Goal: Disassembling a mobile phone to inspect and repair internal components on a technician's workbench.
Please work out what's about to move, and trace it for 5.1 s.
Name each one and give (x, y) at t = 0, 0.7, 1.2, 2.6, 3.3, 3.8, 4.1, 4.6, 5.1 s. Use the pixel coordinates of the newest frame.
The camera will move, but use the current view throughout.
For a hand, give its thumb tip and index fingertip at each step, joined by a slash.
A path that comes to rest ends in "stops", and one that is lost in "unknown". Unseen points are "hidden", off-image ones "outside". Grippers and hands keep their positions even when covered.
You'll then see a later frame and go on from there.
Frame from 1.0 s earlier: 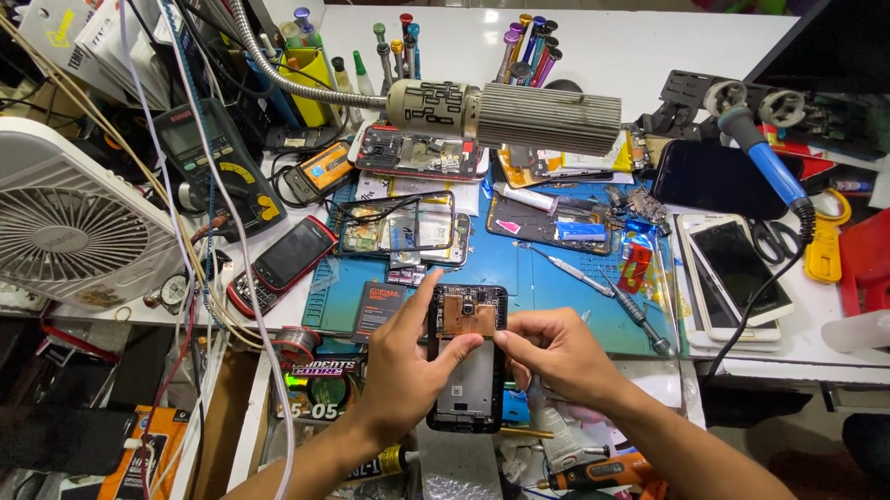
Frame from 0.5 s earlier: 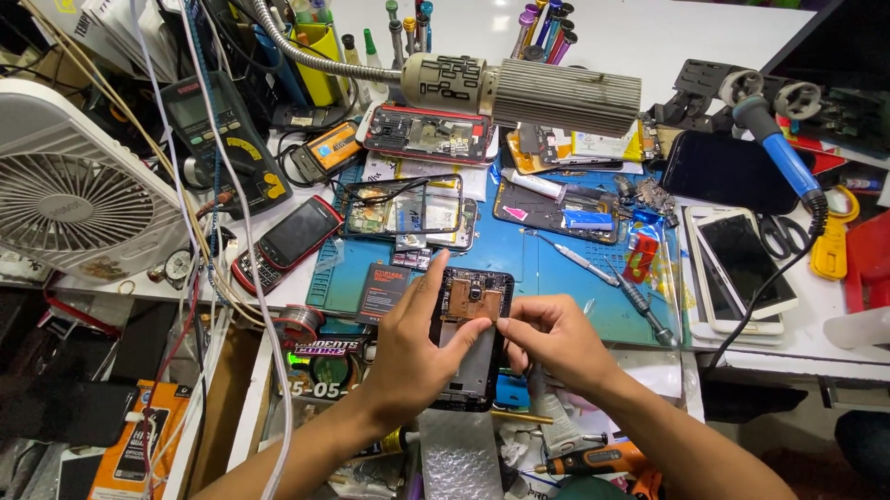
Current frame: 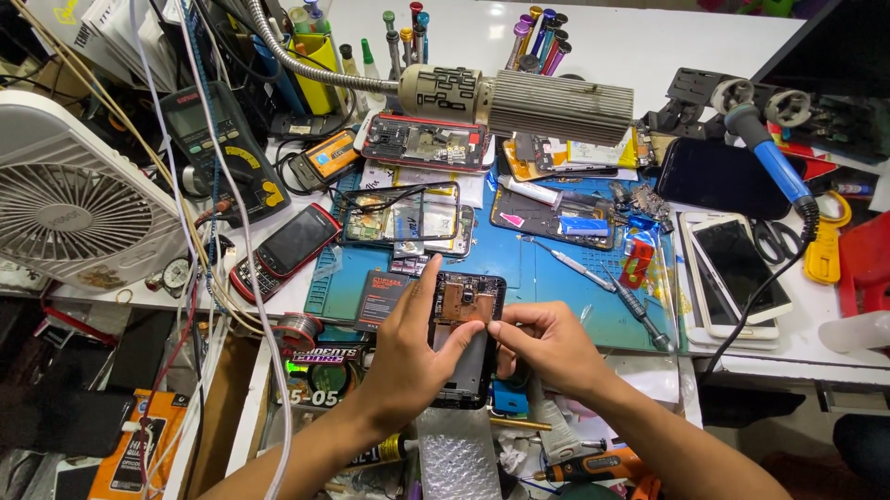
opened black smartphone with copper foil: (463, 340) (464, 338) (476, 323) (478, 322) (473, 332) (467, 354) stops
left hand: (478, 330)/(435, 256) (474, 323)/(428, 250) (473, 331)/(452, 298) (473, 330)/(455, 294) (471, 321)/(452, 270) (475, 337)/(450, 250) (474, 343)/(458, 258) stops
right hand: (489, 327)/(500, 357) (489, 326)/(484, 343) (499, 322)/(492, 299) (519, 322)/(502, 305) (507, 329)/(494, 304) (504, 332)/(494, 320) (502, 332)/(498, 323) (503, 332)/(500, 326) (510, 331)/(500, 322)

